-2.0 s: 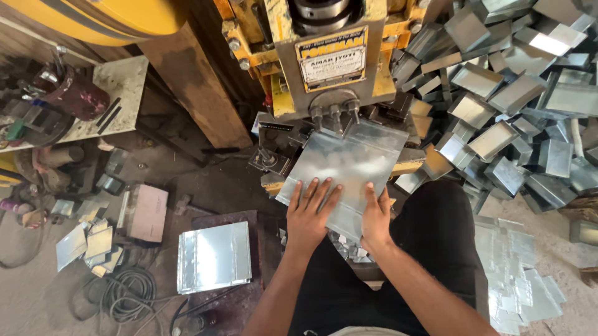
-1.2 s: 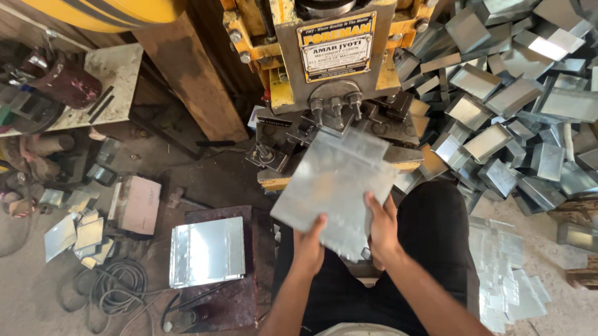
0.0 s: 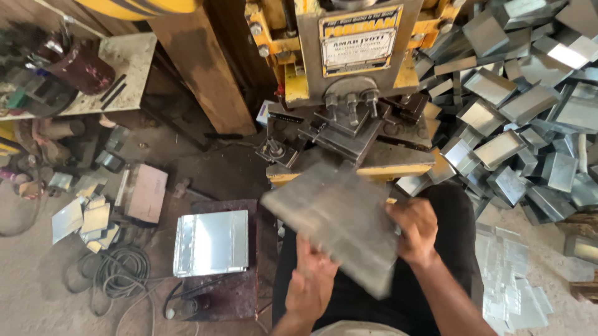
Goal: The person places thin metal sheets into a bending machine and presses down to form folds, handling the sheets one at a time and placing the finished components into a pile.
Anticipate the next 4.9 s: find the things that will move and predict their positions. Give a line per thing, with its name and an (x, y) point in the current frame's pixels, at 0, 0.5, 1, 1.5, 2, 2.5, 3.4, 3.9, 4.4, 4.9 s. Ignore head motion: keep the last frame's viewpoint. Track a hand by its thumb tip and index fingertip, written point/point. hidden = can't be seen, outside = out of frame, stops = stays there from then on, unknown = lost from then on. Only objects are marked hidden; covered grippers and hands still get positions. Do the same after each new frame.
thin metal sheet: (335, 224) (355, 178) (355, 172) (361, 186) (351, 197) (354, 172) (449, 196) (585, 239) hidden hidden
thin metal sheet: (212, 243) (212, 243) (212, 243) (212, 243) (212, 243) (212, 243) (219, 237) (212, 236) (197, 237) (353, 206)
left hand: (301, 263)/(321, 219) (346, 247)/(358, 208) (327, 201)/(352, 180) (333, 223)/(347, 208) (332, 232)/(327, 216) (330, 193)/(324, 183) (260, 220)/(241, 206) (219, 237)/(212, 223) (155, 265)/(130, 258) (315, 239)/(299, 219)
right hand: (382, 218)/(392, 200) (375, 193)/(383, 180) (375, 180)/(385, 170) (401, 194)/(381, 184) (381, 219)/(384, 201) (384, 178)/(390, 162) (487, 215)/(486, 201) outside/(597, 276) (578, 251)/(573, 248) (370, 242)/(370, 221)

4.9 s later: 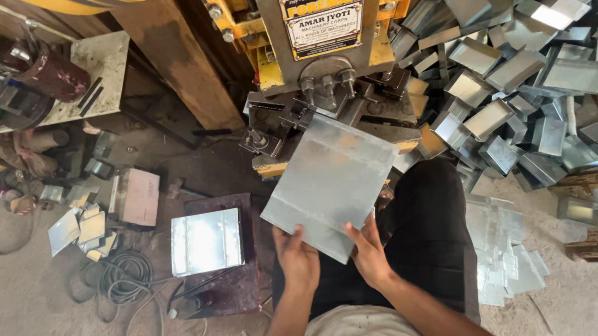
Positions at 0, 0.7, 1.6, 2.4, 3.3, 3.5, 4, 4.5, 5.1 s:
thin metal sheet: (330, 187) (331, 159) (331, 192) (326, 157) (350, 184) (338, 170) (337, 155) (333, 186) (336, 152)
left hand: (298, 224)/(281, 207) (318, 210)/(330, 180) (319, 230)/(314, 215) (320, 178)/(313, 165) (262, 266)/(321, 242) (304, 244)/(333, 224) (318, 184)/(330, 162) (309, 229)/(304, 215) (320, 178)/(310, 167)
right hand: (353, 221)/(353, 201) (353, 175)/(359, 161) (358, 210)/(360, 197) (357, 153)/(358, 143) (372, 203)/(374, 193) (363, 183)/(364, 172) (362, 156)/(362, 146) (361, 210)/(357, 200) (365, 152)/(363, 144)

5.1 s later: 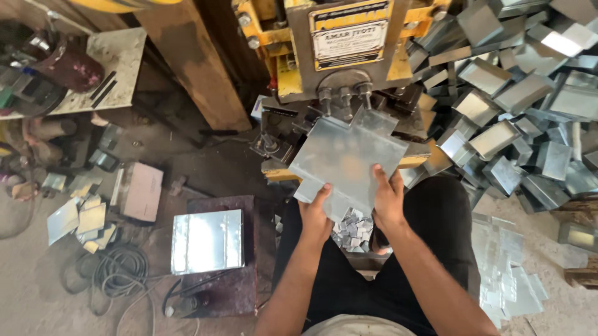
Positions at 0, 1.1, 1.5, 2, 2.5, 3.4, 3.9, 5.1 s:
thin metal sheet: (349, 166) (579, 222) (564, 229) hidden hidden hidden hidden hidden
thin metal sheet: (207, 241) (214, 232) (218, 233) (218, 232) (338, 206) (351, 173) (363, 216) (342, 179)
left hand: (329, 190)/(320, 177) (258, 200)/(242, 196) (241, 214)/(235, 215) (170, 252)/(160, 246) (275, 230)/(253, 222) (330, 200)/(353, 181) (331, 244)/(329, 228) (327, 196)/(311, 185)
right hand: (377, 168)/(374, 159) outside (593, 259)/(589, 254) (554, 233)/(554, 229) (353, 244)/(346, 230) (371, 186)/(369, 176) (383, 208)/(371, 197) (393, 183)/(388, 165)

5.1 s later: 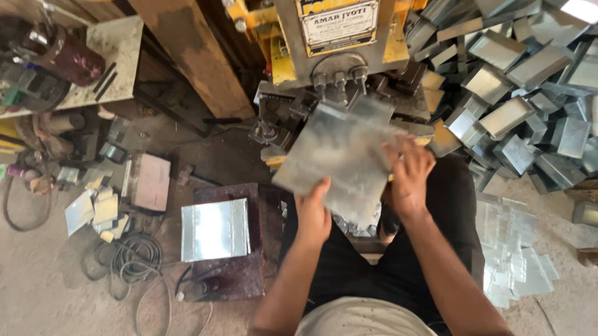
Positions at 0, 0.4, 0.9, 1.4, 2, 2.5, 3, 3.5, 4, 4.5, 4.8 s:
thin metal sheet: (338, 161) (369, 184) (358, 148) (360, 152) (357, 182) (357, 151) (381, 160) (586, 186) hidden hidden hidden
thin metal sheet: (215, 230) (215, 230) (215, 230) (215, 230) (215, 230) (215, 230) (215, 230) (209, 227) (219, 232) (253, 211) (346, 191)
left hand: (326, 180)/(311, 169) (331, 269)/(349, 245) (343, 228)/(360, 191) (341, 182)/(358, 163) (335, 221)/(331, 206) (333, 173)/(324, 161) (295, 180)/(293, 170) (256, 200)/(240, 190) (237, 224)/(235, 214) (185, 238)/(167, 239) (284, 213)/(271, 211)
right hand: (395, 165)/(388, 146) (384, 215)/(390, 202) (379, 156)/(384, 143) (382, 154)/(386, 143) (381, 204)/(382, 188) (388, 157)/(392, 142) (408, 166)/(412, 154) outside (520, 253)/(514, 248) (522, 202)/(511, 207) (381, 234)/(373, 216)

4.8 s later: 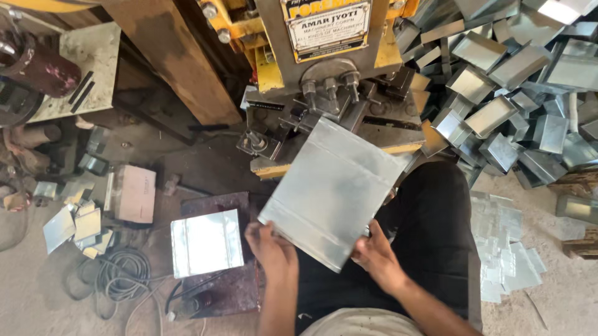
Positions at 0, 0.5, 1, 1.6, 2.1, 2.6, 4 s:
thin metal sheet: (332, 193) (339, 160) (345, 159) (343, 189) (334, 167) (334, 163) (340, 161)
left hand: (271, 219)/(258, 217) (317, 229)/(313, 207) (323, 185)/(338, 167) (337, 221)/(325, 204) (328, 189)/(314, 173) (328, 182)/(314, 171) (341, 266)/(337, 219)
right hand: (369, 234)/(360, 216) (367, 167)/(367, 157) (391, 162)/(371, 161) (373, 192)/(385, 177) (369, 160)/(378, 144) (400, 155)/(398, 141) (372, 169)/(377, 156)

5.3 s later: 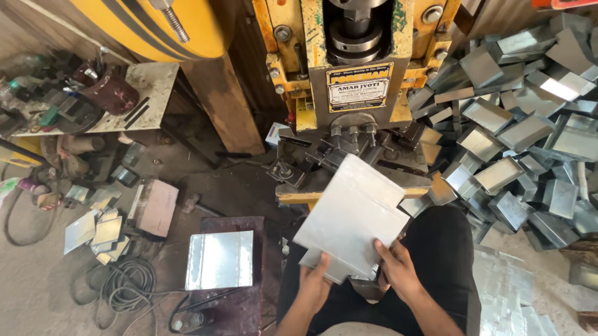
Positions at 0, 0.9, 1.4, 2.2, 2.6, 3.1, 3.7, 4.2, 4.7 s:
thin metal sheet: (351, 218) (354, 193) (359, 193) outside hidden hidden hidden hidden hidden
thin metal sheet: (220, 260) (220, 260) (220, 260) (221, 249) (230, 247) (229, 255) (323, 225) (344, 193) (346, 190)
left hand: (324, 254)/(321, 243) (337, 211)/(333, 206) (315, 210)/(328, 205) (261, 240)/(248, 220) (262, 243)/(256, 226) (229, 251)/(228, 231) (263, 240)/(249, 235) (287, 245)/(262, 230) (324, 230)/(344, 206)
right hand: (378, 242)/(374, 232) (381, 193)/(377, 188) (385, 201)/(388, 193) outside (456, 334)/outside (521, 278)/(523, 273) (371, 274)/(348, 262) (370, 214)/(370, 205) (372, 210)/(371, 202)

